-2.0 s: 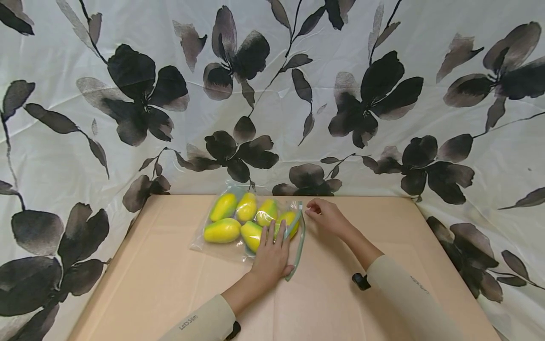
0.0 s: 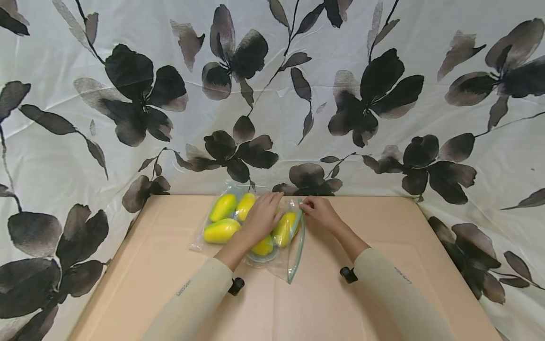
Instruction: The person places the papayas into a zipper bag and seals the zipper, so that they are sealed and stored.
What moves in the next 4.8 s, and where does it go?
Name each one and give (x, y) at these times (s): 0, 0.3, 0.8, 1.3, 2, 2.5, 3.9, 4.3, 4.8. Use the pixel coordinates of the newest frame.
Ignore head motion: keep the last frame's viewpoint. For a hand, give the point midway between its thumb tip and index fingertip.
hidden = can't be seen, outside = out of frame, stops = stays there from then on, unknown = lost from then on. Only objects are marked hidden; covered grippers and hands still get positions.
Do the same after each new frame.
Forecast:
left hand: (282, 203) (290, 196) (294, 198) (294, 202) (292, 197) (291, 195) (285, 184) (285, 184) (289, 192)
right hand: (300, 208) (299, 208) (297, 207) (295, 207) (296, 210) (296, 220) (296, 265) (299, 277) (297, 273)

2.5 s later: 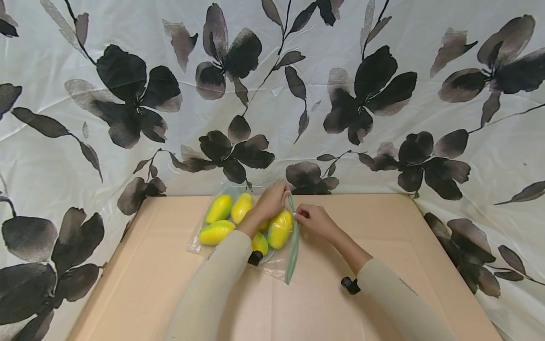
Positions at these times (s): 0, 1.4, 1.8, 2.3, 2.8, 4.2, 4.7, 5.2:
clear zipper bag of yellow papayas: (245, 228) (243, 226) (244, 226) (245, 226) (245, 227) (247, 228) (252, 228) (270, 228)
left hand: (288, 193) (282, 184) (281, 183) (286, 191) (284, 196) (203, 209) (211, 216) (229, 222)
right hand: (293, 219) (294, 264) (297, 275) (295, 271) (300, 236) (290, 222) (295, 220) (310, 217)

